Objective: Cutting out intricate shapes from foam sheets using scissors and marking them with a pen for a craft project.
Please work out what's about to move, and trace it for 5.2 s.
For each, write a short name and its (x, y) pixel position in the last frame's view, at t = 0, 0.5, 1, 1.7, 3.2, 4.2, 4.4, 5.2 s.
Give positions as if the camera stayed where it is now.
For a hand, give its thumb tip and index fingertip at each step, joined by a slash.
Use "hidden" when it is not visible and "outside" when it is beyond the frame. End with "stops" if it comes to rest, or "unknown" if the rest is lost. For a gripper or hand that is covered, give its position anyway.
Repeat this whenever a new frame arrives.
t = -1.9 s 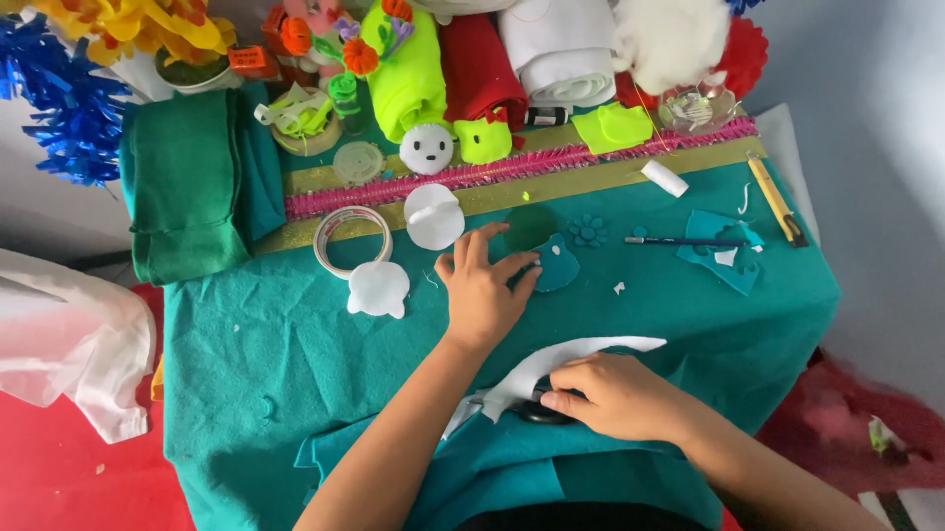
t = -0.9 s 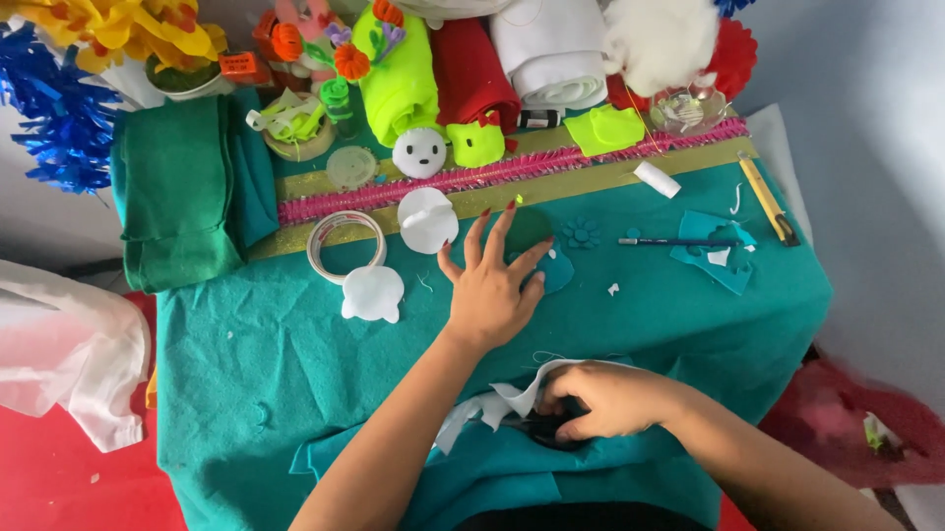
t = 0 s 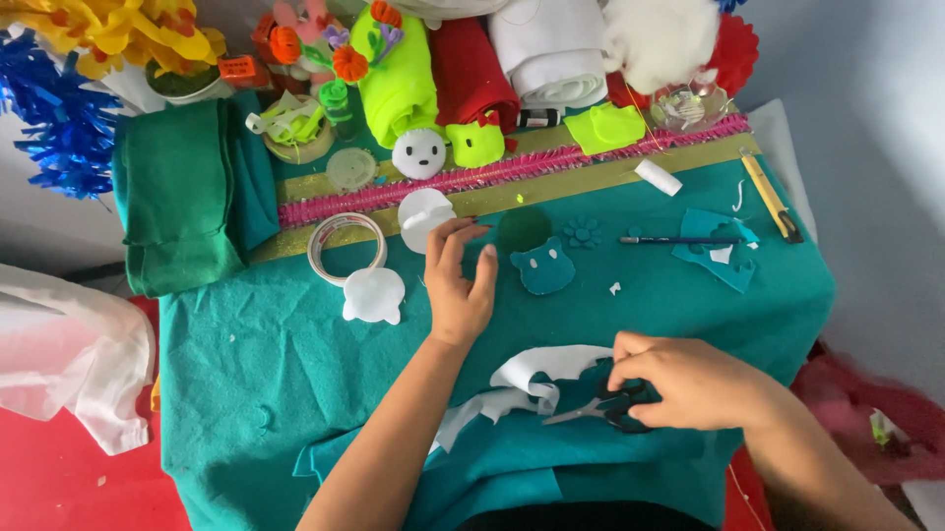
black-handled scissors: (605, 407) (615, 319) (610, 322) (610, 322) (657, 273) (648, 294) (647, 297) (640, 296)
left hand: (488, 245)/(487, 231) (529, 273)/(522, 268) (529, 274)/(523, 261) (531, 271)/(522, 263) (537, 239)/(540, 234) (513, 259)/(501, 270) (505, 236)/(487, 276) (547, 255)/(535, 248)
right hand: (630, 412)/(610, 395) (641, 329)/(632, 309) (556, 248)/(556, 243) (588, 255)/(587, 252) (644, 286)/(649, 262) (666, 308)/(657, 278) (667, 309)/(658, 279) (660, 304)/(652, 278)

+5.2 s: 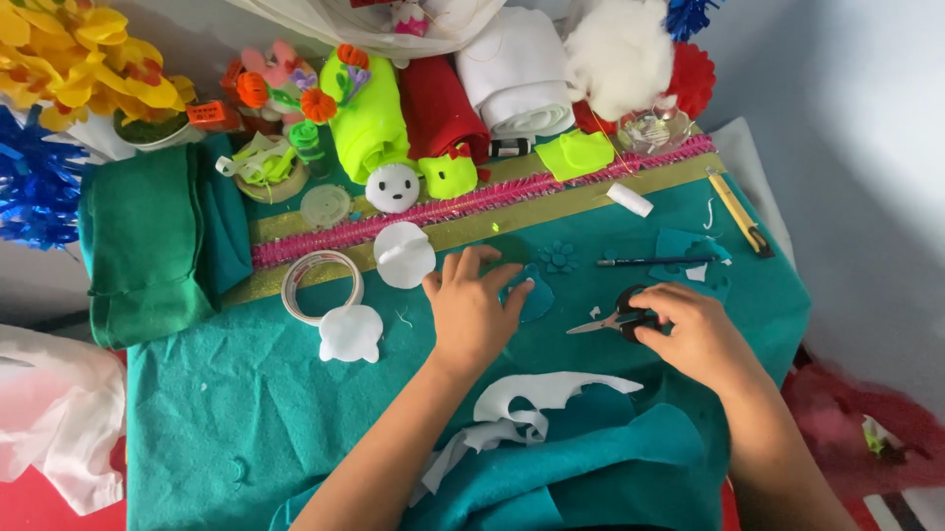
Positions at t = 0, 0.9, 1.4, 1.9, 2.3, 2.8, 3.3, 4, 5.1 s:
black-handled scissors: (620, 320) (642, 353) (653, 329) (573, 345) (590, 333) (639, 318) (642, 352) (619, 433) (614, 432)
tiny white felt eye piece: hidden hidden (553, 325) (564, 327) (574, 328) (587, 330) (572, 344) (596, 376) (594, 384)
left hand: (525, 284)/(512, 277) (565, 319)/(566, 296) (542, 319)/(556, 287) (501, 300)/(556, 298) (524, 312)/(556, 290) (577, 337)/(578, 331) (567, 349)/(568, 358) (585, 378)/(590, 385) (579, 379)/(587, 393)
right hand: (641, 327)/(631, 301) (618, 389)/(629, 351) (602, 354)/(633, 327) (585, 346)/(585, 323) (576, 337)/(585, 314) (590, 335)/(614, 312) (610, 381)/(622, 336) (630, 482)/(590, 445) (584, 476)/(613, 467)

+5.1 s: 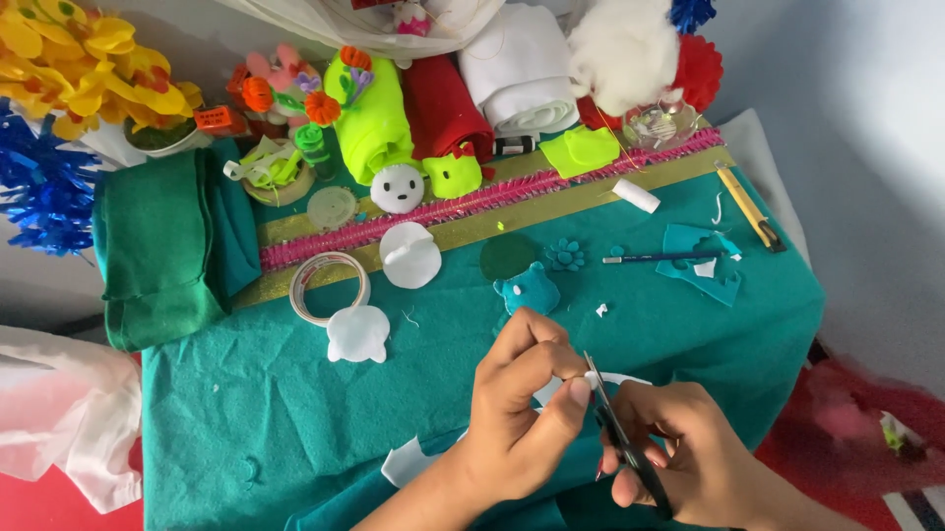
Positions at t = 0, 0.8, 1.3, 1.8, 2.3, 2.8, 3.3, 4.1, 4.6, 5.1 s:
left hand: (578, 374)/(586, 388) (593, 381)/(593, 392) (588, 382)/(588, 389) (593, 382)/(590, 394) (590, 381)/(592, 390) (594, 383)/(592, 390) (594, 385)/(591, 393) (589, 383)/(588, 391) (593, 384)/(591, 391) (591, 392)/(585, 398)
right hand: (587, 472)/(616, 463) (612, 487)/(605, 446) (586, 466)/(613, 460) (629, 484)/(610, 456) (583, 471)/(617, 456) (629, 487)/(609, 456) (592, 487)/(615, 455) (586, 481)/(619, 459) (581, 480)/(631, 463) (623, 499)/(622, 462)

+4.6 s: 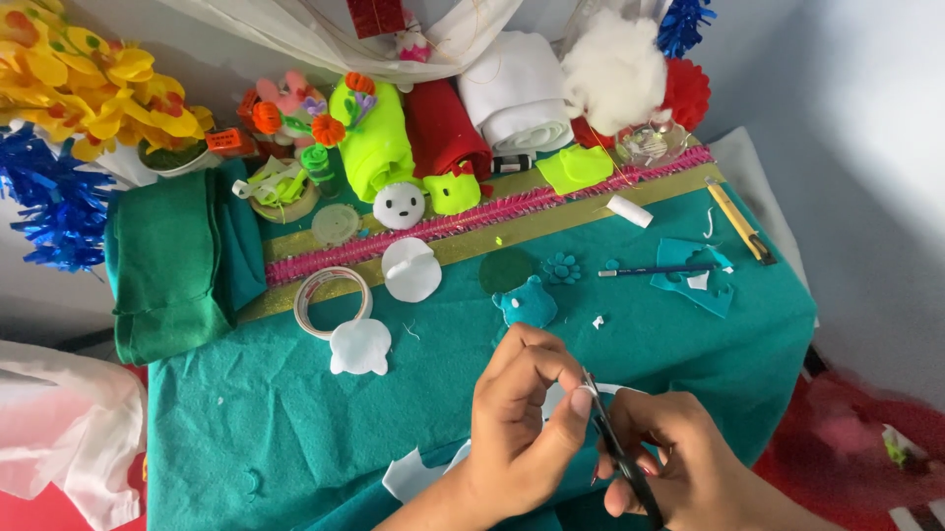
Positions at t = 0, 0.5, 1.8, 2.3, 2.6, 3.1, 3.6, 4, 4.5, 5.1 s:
right hand: (577, 485)/(625, 467) (615, 499)/(616, 467) (620, 495)/(612, 472) (587, 500)/(620, 478) (585, 500)/(625, 475) (595, 460)/(631, 471) (588, 496)/(636, 471) (587, 496)/(642, 470) (587, 490)/(631, 472) (602, 500)/(636, 468)

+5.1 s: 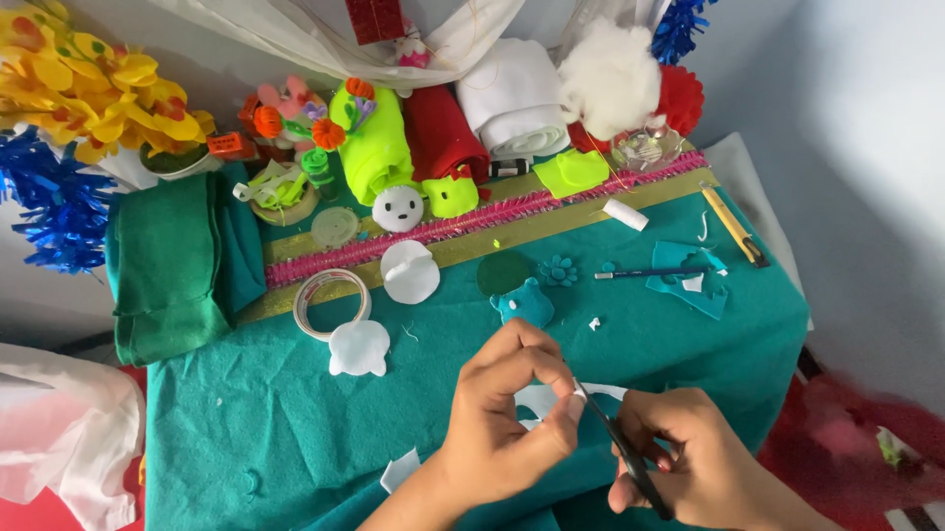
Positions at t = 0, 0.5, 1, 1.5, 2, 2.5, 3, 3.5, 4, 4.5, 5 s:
black-handled scissors: (619, 441) (662, 325) (643, 318) stops
tiny white felt eye piece: (579, 394) (507, 349) (522, 339) (525, 316) (528, 299) stops
left hand: (578, 396)/(571, 403) (510, 354)/(512, 359) (522, 340)/(517, 340) (519, 330)/(510, 321) (519, 326)/(502, 297) (519, 326)/(502, 302) (520, 327)/(500, 303) (520, 329)/(499, 302) (520, 324)/(496, 311) (465, 325)/(465, 314) (493, 323)/(491, 344)
right hand: (599, 496)/(632, 465) (685, 364)/(681, 294) (549, 333)/(547, 328) (543, 292)/(544, 290) (539, 294)/(540, 295) (554, 283)/(553, 286) (537, 296)/(535, 292) (544, 284)/(540, 285) (598, 241)/(589, 263) (741, 209)/(709, 227) (678, 244)/(655, 271)

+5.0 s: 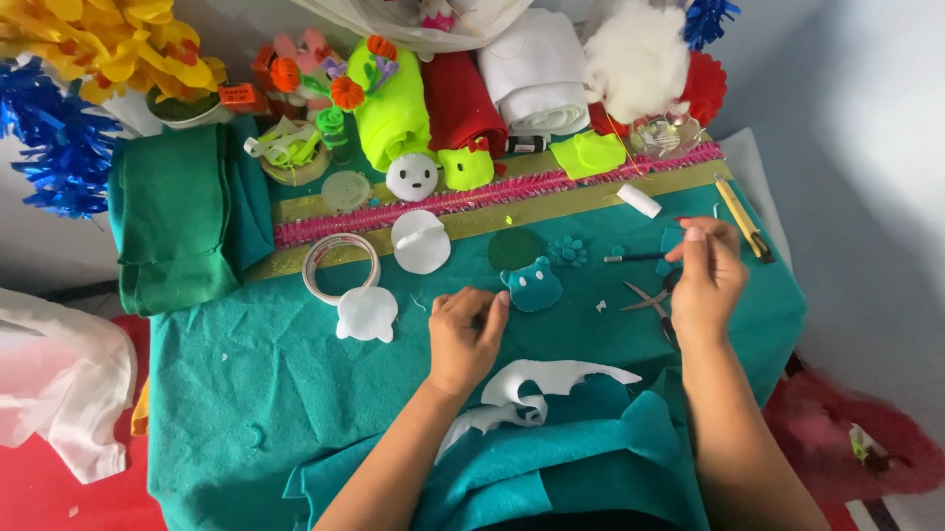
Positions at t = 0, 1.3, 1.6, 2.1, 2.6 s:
roll of white tape: (341, 268) (322, 263) (330, 266) (313, 240) (499, 330)
left hand: (506, 296)/(501, 317) (358, 275)/(354, 276) (357, 277)/(356, 276) (353, 259)/(351, 265) (505, 394)/(507, 381)
right hand: (694, 231)/(668, 257) (658, 154)/(668, 152) (682, 144)/(687, 144) (737, 131)/(707, 151) (546, 373)/(549, 324)

